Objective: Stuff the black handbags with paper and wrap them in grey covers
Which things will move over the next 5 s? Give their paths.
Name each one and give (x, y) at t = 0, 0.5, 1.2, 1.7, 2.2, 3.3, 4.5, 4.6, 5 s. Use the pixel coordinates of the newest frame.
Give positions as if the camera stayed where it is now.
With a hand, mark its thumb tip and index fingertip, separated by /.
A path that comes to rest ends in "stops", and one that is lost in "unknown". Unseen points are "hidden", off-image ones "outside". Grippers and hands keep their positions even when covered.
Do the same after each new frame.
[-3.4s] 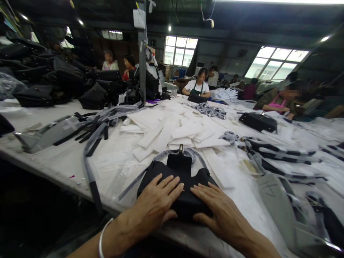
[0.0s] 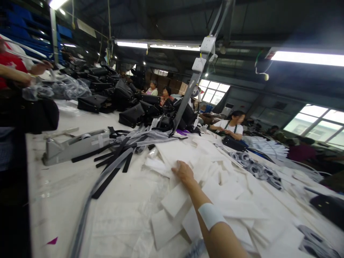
translucent white foam sheet: (177, 156) (192, 168) outside hidden outside outside outside outside outside
right hand: (174, 167)/(177, 161) (203, 151)/(201, 156) unknown

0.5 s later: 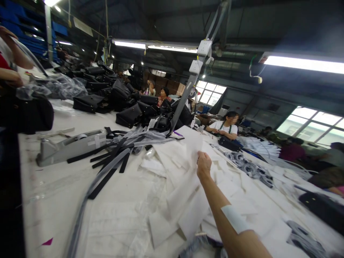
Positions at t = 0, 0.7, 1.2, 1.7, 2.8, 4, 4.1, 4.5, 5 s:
translucent white foam sheet: (188, 168) outside outside outside outside outside outside outside outside

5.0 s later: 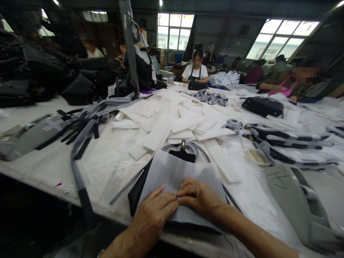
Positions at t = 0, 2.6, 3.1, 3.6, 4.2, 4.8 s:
black handbag with wrapped straps: (176, 199) (176, 199) (176, 199) (177, 189) (176, 199) (179, 207)
translucent white foam sheet: (180, 189) hidden hidden (186, 194) (178, 199) (179, 212)

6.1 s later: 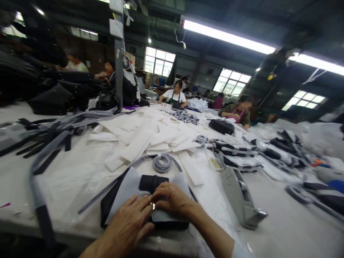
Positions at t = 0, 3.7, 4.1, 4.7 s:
left hand: (149, 222)/(160, 206) (154, 216)/(157, 207) (153, 220)/(157, 208) (152, 213)/(158, 208)

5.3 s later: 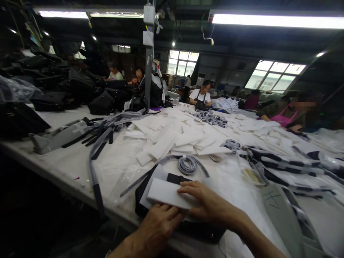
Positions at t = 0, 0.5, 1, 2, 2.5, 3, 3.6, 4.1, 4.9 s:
white rectangular foam pad: (172, 194) (175, 199) (175, 201) hidden hidden (178, 201) (182, 201) (176, 197) (180, 198)
long thin translucent wrapping strip: hidden hidden hidden (251, 202) (242, 199) (247, 211) (241, 242) (228, 253) outside
left hand: (181, 222)/(187, 212) (175, 226)/(185, 215) (178, 218)/(184, 206) unknown
right hand: (193, 215)/(178, 193) (190, 219)/(175, 200) (187, 222)/(181, 202) (225, 200)/(222, 201) (245, 175)/(239, 170) (236, 168)/(238, 175) (222, 197)/(222, 203) (204, 217)/(199, 213) (241, 201)/(233, 191)

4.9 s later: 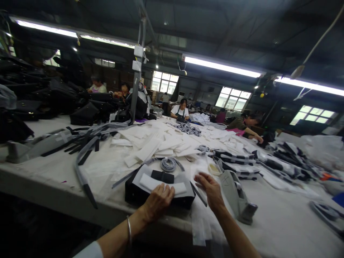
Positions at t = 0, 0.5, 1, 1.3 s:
black handbag with wrapped straps: (160, 189) (152, 171) (151, 169) (152, 168)
translucent white foam sheet: (162, 182) (147, 165) (146, 162) (148, 161)
white rectangular foam pad: (162, 186) (152, 164) (153, 160) (154, 160)
long thin translucent wrapping strip: (200, 211) (179, 203) (176, 201) (177, 200)
left hand: (166, 195)/(173, 188) (154, 171)/(158, 161) stops
right hand: (199, 175)/(198, 174) (172, 196)/(170, 187) (175, 172)/(176, 171) (181, 172)/(182, 173)

